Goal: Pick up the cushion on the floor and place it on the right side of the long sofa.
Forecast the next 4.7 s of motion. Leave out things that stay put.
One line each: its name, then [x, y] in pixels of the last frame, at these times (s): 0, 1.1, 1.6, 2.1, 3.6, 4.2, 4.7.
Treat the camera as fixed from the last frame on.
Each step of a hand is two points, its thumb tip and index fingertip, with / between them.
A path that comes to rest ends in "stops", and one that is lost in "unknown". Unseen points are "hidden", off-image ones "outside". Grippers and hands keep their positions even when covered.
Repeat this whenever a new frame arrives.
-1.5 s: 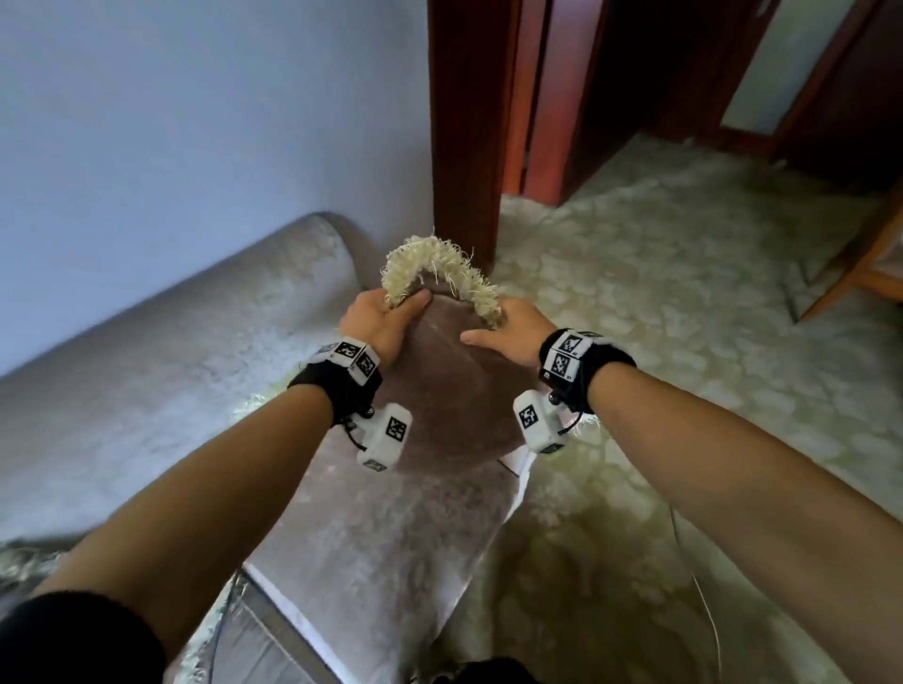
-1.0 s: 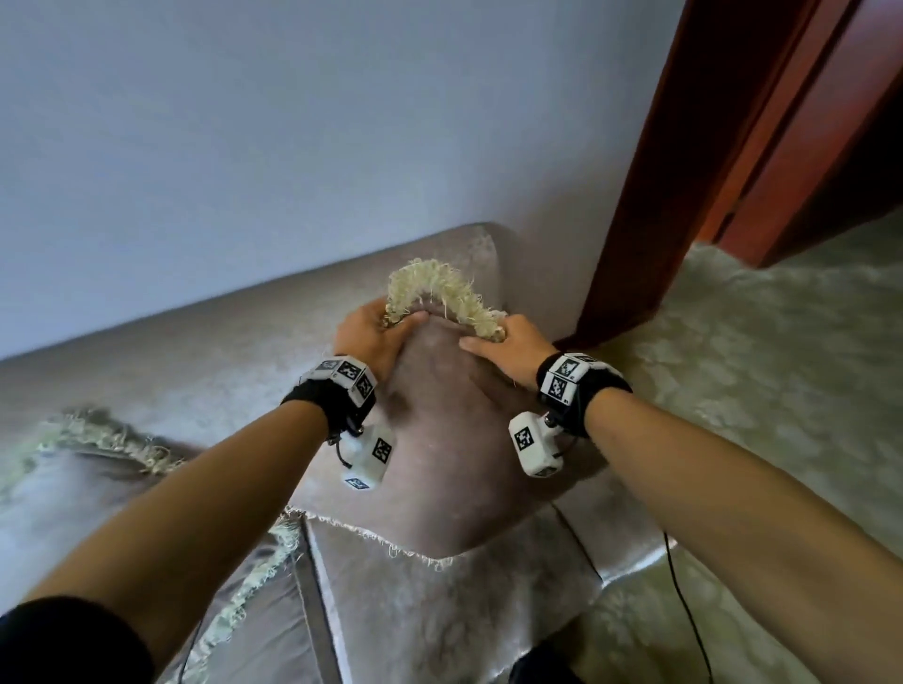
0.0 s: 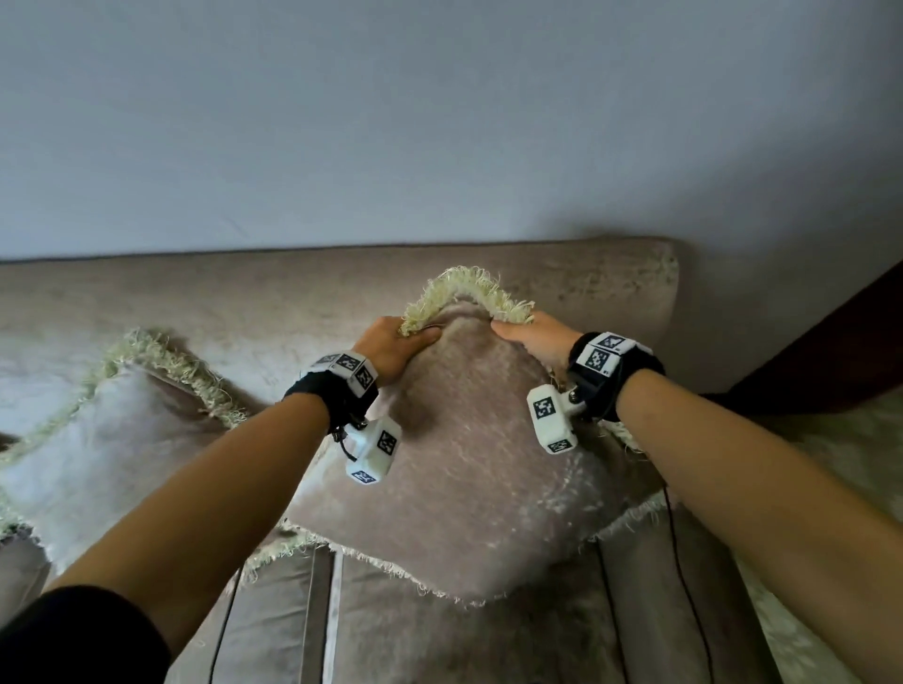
fringed mauve velvet cushion: [468, 451] [463, 442] [466, 441] [460, 431] [475, 421] [461, 428] [463, 440]
left hand: [441, 330]/[429, 349] [475, 319]/[464, 280] [488, 350]/[493, 321] [452, 353]/[451, 314] [405, 411]/[378, 389] [392, 372]/[387, 376] [358, 390]/[345, 374]
right hand: [486, 324]/[487, 336] [561, 330]/[567, 335] [564, 423]/[591, 420] [569, 454]/[601, 460] [507, 570]/[522, 563] [470, 396]/[464, 360] [462, 392]/[487, 411]

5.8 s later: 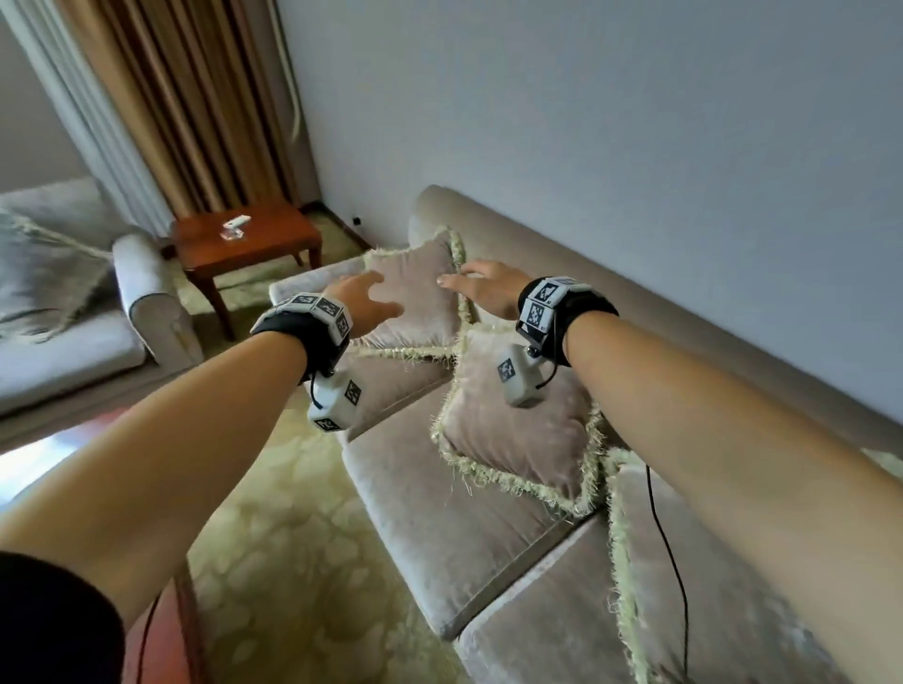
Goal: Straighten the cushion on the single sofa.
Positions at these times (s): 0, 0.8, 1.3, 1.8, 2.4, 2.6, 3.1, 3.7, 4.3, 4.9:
fringed mauve velvet cushion: [42, 275] [42, 275] [42, 275] [42, 275] [42, 275] [42, 275] [42, 275] [42, 275] [20, 279] outside
left hand: [420, 293]/[387, 288] [64, 299]/[32, 280] [31, 244]/[17, 249] [6, 233]/[5, 245] outside outside outside outside outside outside
right hand: [444, 281]/[458, 273] [87, 261]/[126, 255] [67, 209]/[85, 223] [43, 190]/[62, 211] outside outside outside outside outside outside

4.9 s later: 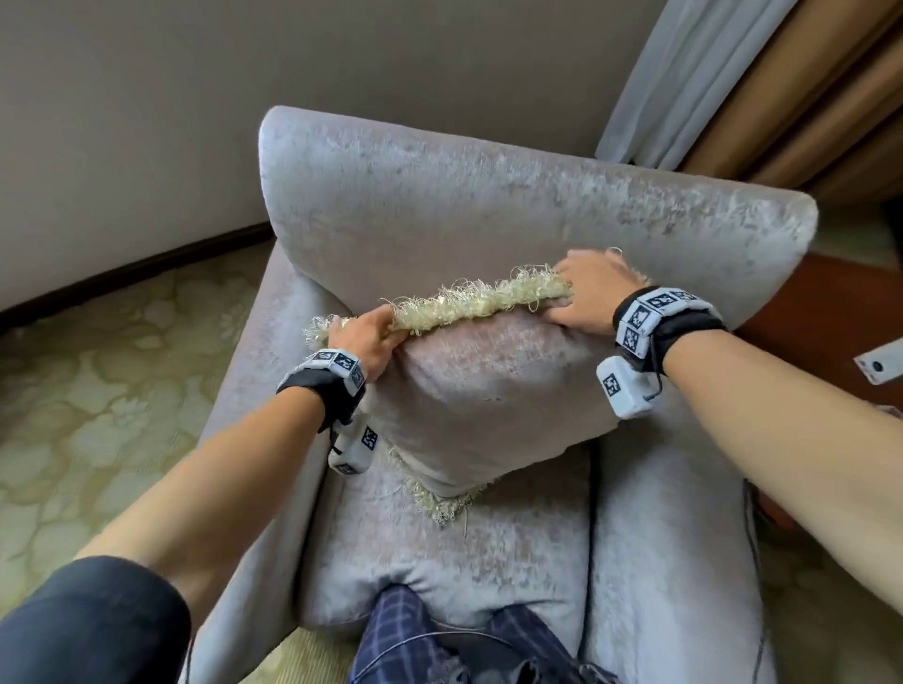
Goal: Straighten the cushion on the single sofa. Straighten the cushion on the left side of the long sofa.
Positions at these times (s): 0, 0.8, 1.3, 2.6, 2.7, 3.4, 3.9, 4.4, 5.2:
fringed mauve velvet cushion: [480, 388] [501, 392] [493, 390] [499, 362] [499, 362] [550, 450] [550, 450] hidden hidden
left hand: [405, 329]/[388, 335] [469, 287]/[449, 289] [433, 281]/[430, 281] [426, 244]/[420, 241] [441, 246]/[428, 225] [661, 387]/[642, 350] outside unknown
right hand: [541, 315]/[565, 306] [625, 342]/[656, 345] [616, 323]/[623, 314] [635, 289]/[624, 272] [628, 290]/[625, 265] [691, 409]/[706, 361] outside unknown

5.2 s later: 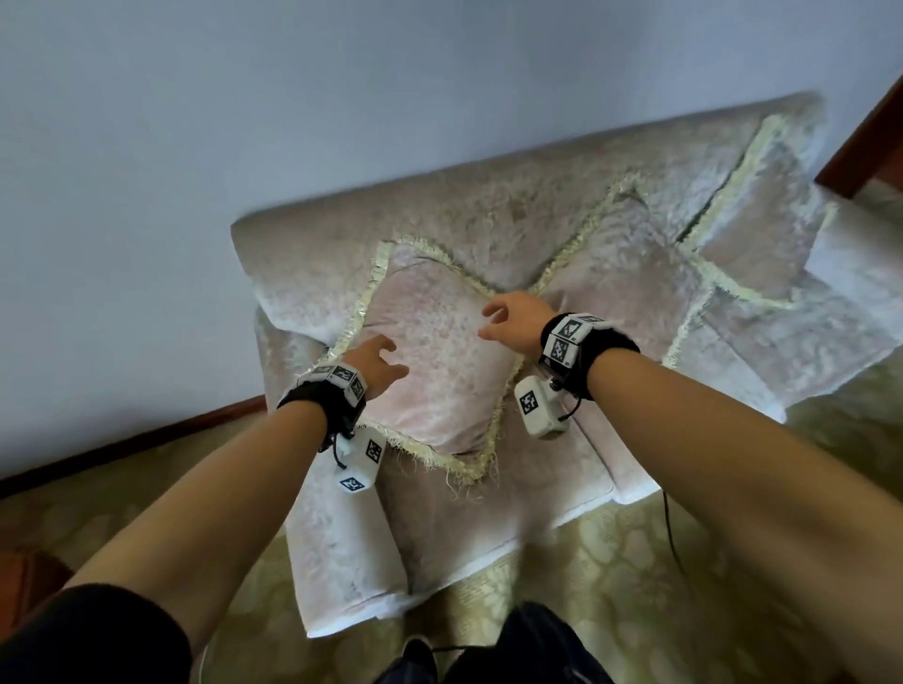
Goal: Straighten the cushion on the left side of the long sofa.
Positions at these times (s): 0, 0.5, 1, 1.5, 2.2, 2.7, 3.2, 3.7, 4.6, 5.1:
fringed mauve velvet cushion: [430, 353] [430, 353] [430, 353] [417, 351] [437, 308] [433, 299] [429, 315] stops
left hand: [408, 367]/[393, 350] [392, 347]/[366, 339] [359, 361]/[335, 355] [364, 374]/[329, 353] [363, 273]/[355, 270] [357, 264]/[351, 266] [363, 265]/[344, 272] [352, 264]/[341, 266] [377, 276]/[365, 255] [408, 263]/[394, 256]
right hand: [476, 331]/[482, 315] [440, 276]/[446, 273] [408, 273]/[411, 272] [399, 273]/[410, 236] [469, 225]/[486, 233] [484, 238]/[484, 242] [477, 240]/[478, 245] [479, 235]/[481, 243] [463, 247]/[465, 242] [465, 244]/[482, 245]

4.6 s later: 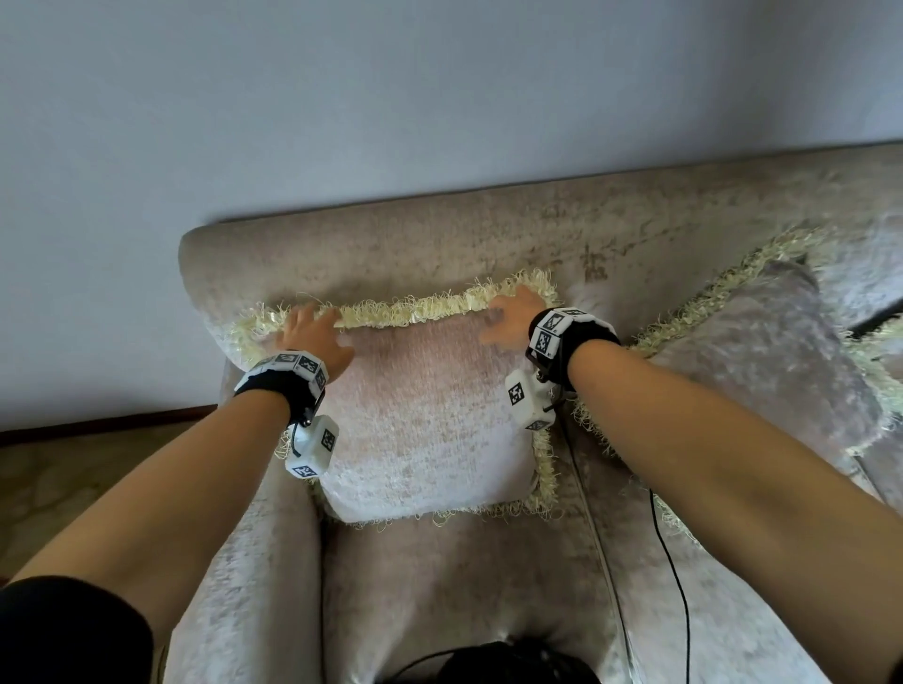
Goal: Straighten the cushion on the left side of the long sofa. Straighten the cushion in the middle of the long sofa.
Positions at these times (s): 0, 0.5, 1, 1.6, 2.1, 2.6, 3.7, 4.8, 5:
fringed mauve velvet cushion: [762, 374] [762, 374] [762, 374] [762, 374] [762, 374] [762, 374] [762, 374] [758, 401] [774, 409]
left hand: [346, 352]/[340, 313] [374, 364]/[363, 340] [316, 456]/[313, 421] [421, 629]/[412, 556] outside outside [756, 337]/[715, 328] [695, 385]/[650, 351] [702, 382]/[647, 347]
right hand: [483, 331]/[494, 316] [471, 351]/[499, 362] [498, 449]/[529, 426] outside/[705, 678] outside outside [875, 258]/[858, 256] [792, 289]/[781, 272] [814, 299]/[801, 301]

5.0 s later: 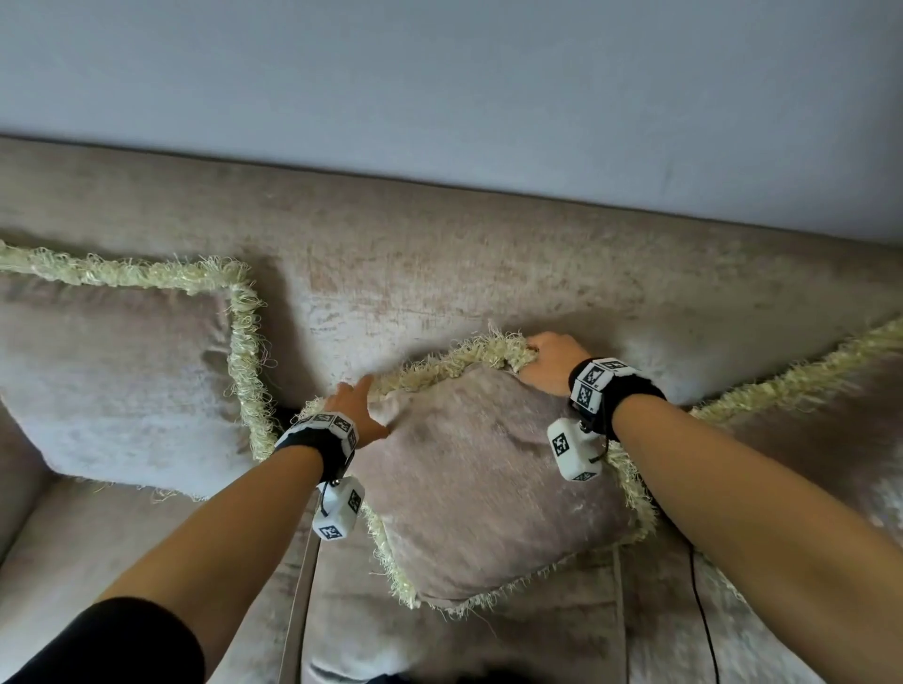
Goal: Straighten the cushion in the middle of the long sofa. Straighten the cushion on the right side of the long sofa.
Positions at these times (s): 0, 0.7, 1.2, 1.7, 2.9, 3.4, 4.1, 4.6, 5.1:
fringed mauve velvet cushion: [483, 477] [485, 465] [465, 445] [467, 450] [477, 420] [473, 424] [490, 477] stops
left hand: [398, 427]/[372, 375] [356, 379]/[362, 370] [360, 327]/[359, 328] [358, 349]/[379, 341] [359, 306]/[389, 300] [338, 314]/[361, 296] [390, 351]/[382, 335] [575, 468]/[560, 437] outside
right hand: [513, 368]/[513, 367] [646, 339]/[640, 316] [642, 344]/[637, 330] [593, 360]/[603, 335] [621, 335]/[621, 311] [619, 343]/[636, 318] [658, 395]/[656, 387] [818, 534]/[812, 495] outside

